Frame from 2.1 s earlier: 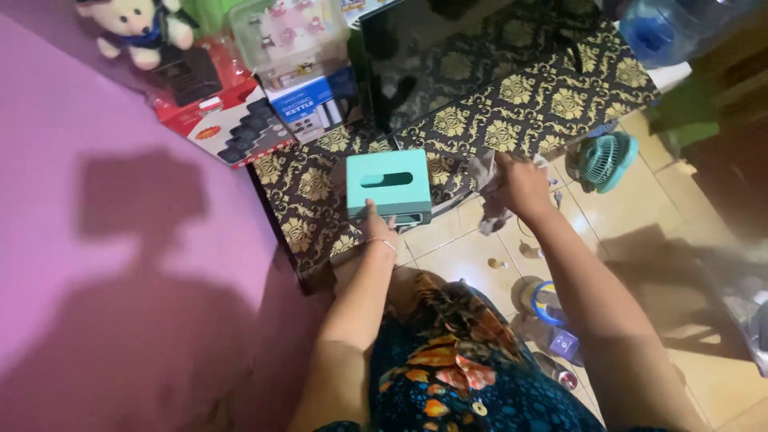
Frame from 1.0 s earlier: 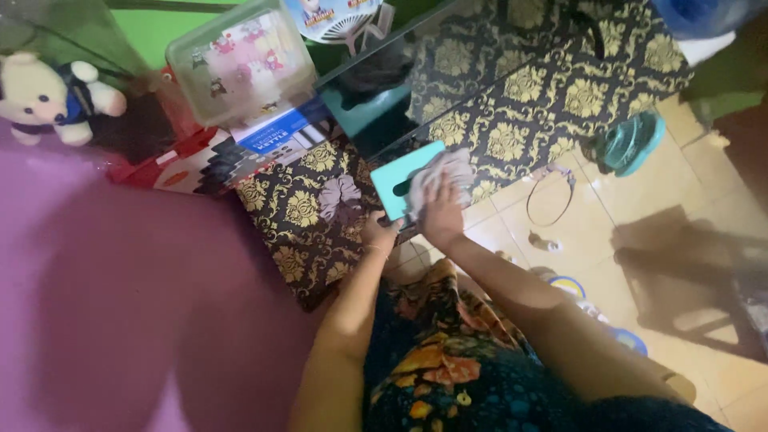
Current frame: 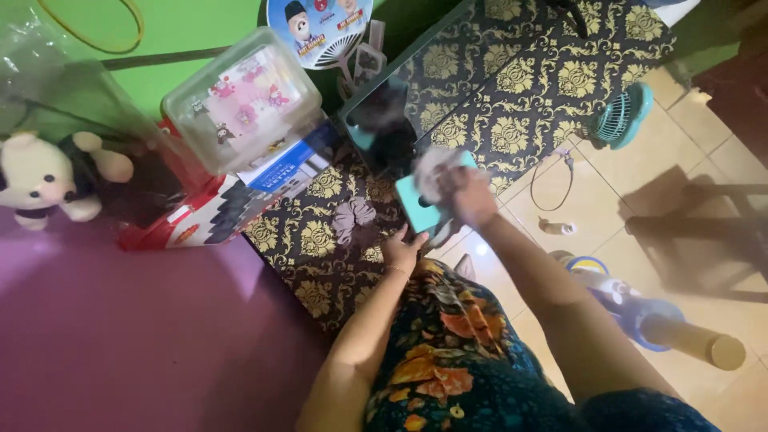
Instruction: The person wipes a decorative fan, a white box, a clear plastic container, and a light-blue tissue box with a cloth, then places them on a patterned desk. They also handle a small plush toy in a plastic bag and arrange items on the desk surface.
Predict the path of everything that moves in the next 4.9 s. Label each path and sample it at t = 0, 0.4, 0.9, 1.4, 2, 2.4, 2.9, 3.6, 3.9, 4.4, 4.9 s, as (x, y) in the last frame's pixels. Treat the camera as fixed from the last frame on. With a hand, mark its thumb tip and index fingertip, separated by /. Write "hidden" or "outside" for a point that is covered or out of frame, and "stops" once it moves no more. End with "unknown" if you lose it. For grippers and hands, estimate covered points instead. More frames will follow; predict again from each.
light-blue TV-shaped tissue box: (432, 196) (448, 191) (439, 198) (418, 239) outside outside (200, 388) (203, 290) (187, 348) outside outside
grey wiping cloth: (437, 180) (426, 208) (501, 191) (478, 205) (424, 226) (416, 229) (412, 231) (408, 229) (385, 233) (353, 203) (355, 214)
left hand: (429, 235)/(406, 223) (417, 236)/(408, 232) (440, 239)/(424, 195) (419, 268)/(409, 230) (326, 342)/(294, 302) (299, 284)/(243, 220) (264, 197)/(228, 118) (248, 178)/(209, 106) (255, 193)/(207, 122) (243, 219)/(236, 206) (263, 232)/(253, 222)
right hand: (442, 209)/(439, 184) (440, 245)/(428, 228) (513, 200)/(514, 178) (493, 215)/(482, 198) (441, 226)/(425, 211) (431, 233)/(415, 208) (428, 238)/(413, 208) (424, 236)/(414, 212) (405, 233)/(390, 191) (358, 191)/(356, 163) (351, 208)/(347, 180)

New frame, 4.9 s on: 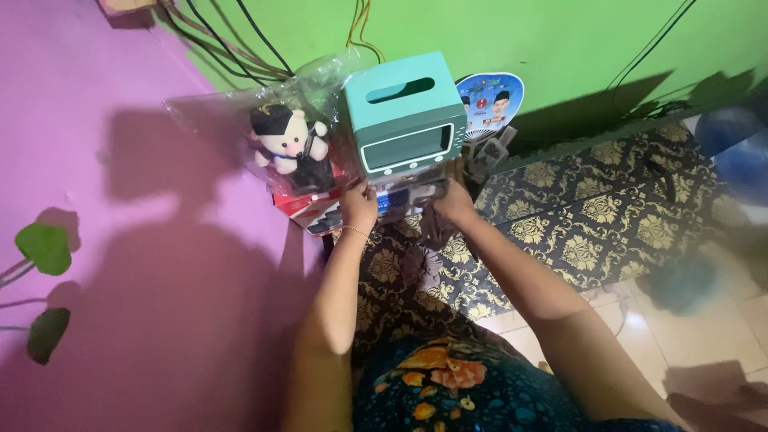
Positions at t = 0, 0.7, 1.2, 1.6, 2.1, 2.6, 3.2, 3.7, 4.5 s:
grey wiping cloth: (431, 206) (419, 224) (449, 232) (455, 232) (441, 235) (475, 249) (490, 235) (508, 245) (559, 346)
mauve fabric scrunchie: (421, 266) (421, 266) (417, 243) (421, 245) (407, 158) (427, 81) (423, 34) (423, 34) hidden
left hand: (371, 187)/(368, 178) (365, 206)/(363, 196) (419, 253)/(417, 246) (410, 255)/(409, 246) (390, 177)/(378, 155) (416, 112)/(392, 74) (454, 228)/(450, 217) (498, 221)/(509, 232) (570, 318)/(568, 317)
right hand: (433, 198)/(436, 184) (438, 220)/(424, 200) (452, 245)/(454, 219) (449, 244)/(455, 221) (452, 240)/(441, 220) (487, 256)/(482, 233) (504, 239)/(501, 220) (523, 250)/(518, 241) (595, 355)/(613, 356)

